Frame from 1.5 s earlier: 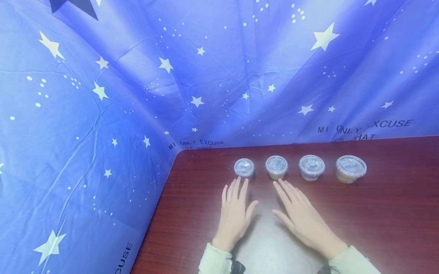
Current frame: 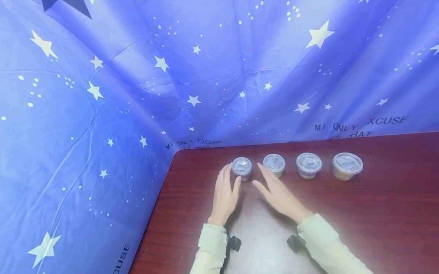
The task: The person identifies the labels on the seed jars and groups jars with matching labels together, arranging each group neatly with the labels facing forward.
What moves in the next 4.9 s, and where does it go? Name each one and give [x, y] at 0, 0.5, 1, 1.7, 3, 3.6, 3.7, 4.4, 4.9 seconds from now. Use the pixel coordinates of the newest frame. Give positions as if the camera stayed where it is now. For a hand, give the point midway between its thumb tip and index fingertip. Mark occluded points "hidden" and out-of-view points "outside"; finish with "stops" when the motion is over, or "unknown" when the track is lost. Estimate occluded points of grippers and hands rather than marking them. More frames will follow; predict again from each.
clear seed jar with purple label: [242, 168] [242, 168] [242, 167] [241, 168] [245, 170] [251, 172] [251, 173] [257, 179] [260, 186]
left hand: [238, 170] [237, 167] [238, 167] [239, 168] [241, 169] [247, 169] [248, 169] [253, 173] [255, 177]
right hand: [259, 173] [256, 169] [252, 167] [250, 167] [254, 168] [260, 169] [261, 169] [269, 172] [271, 177]

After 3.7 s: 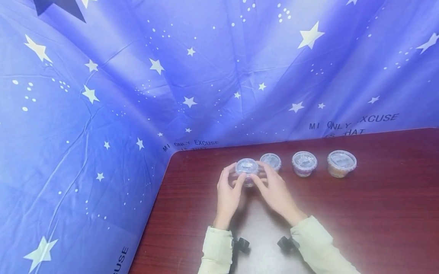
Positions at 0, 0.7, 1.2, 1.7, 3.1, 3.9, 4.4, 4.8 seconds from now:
clear seed jar with purple label: [248, 172] [253, 178] [256, 185] [261, 188] [268, 187] stops
left hand: [244, 169] [249, 173] [251, 177] [255, 179] [264, 179] stops
right hand: [257, 168] [265, 171] [267, 175] [273, 177] [278, 176] stops

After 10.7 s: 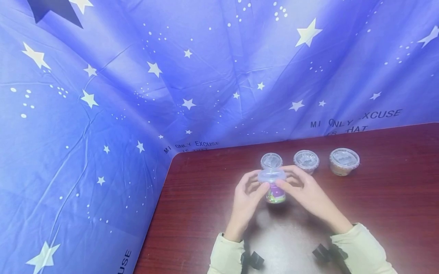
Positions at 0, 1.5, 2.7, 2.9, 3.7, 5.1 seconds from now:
clear seed jar with purple label: [274, 186] [273, 186] [269, 189] [270, 189] [268, 186] [244, 181]
left hand: [268, 178] [268, 178] [263, 177] [264, 177] [262, 177] [239, 174]
right hand: [281, 176] [280, 177] [282, 177] [282, 177] [280, 176] [252, 177]

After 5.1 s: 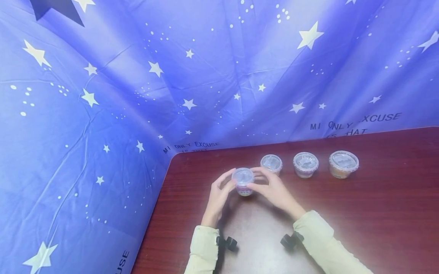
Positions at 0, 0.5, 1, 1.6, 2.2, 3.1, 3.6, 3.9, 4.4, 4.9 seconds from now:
left hand: [239, 175] [238, 176] [236, 176] [234, 175] [233, 171] [256, 177] [265, 175] [266, 172] [268, 168] [268, 167]
right hand: [251, 178] [249, 178] [246, 179] [249, 177] [264, 174] [282, 172] [288, 171] [288, 170] [283, 169] [283, 166]

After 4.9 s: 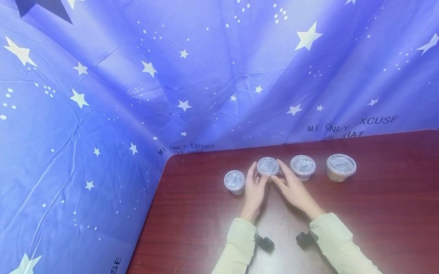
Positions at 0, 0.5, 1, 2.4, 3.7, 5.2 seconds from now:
clear seed jar with yellow label: [268, 169] [268, 169] [269, 170] [267, 181] [269, 190] [273, 190]
left hand: [265, 169] [265, 169] [266, 169] [262, 176] [263, 181] [267, 182]
right hand: [280, 169] [279, 168] [279, 168] [282, 175] [283, 180] [281, 181]

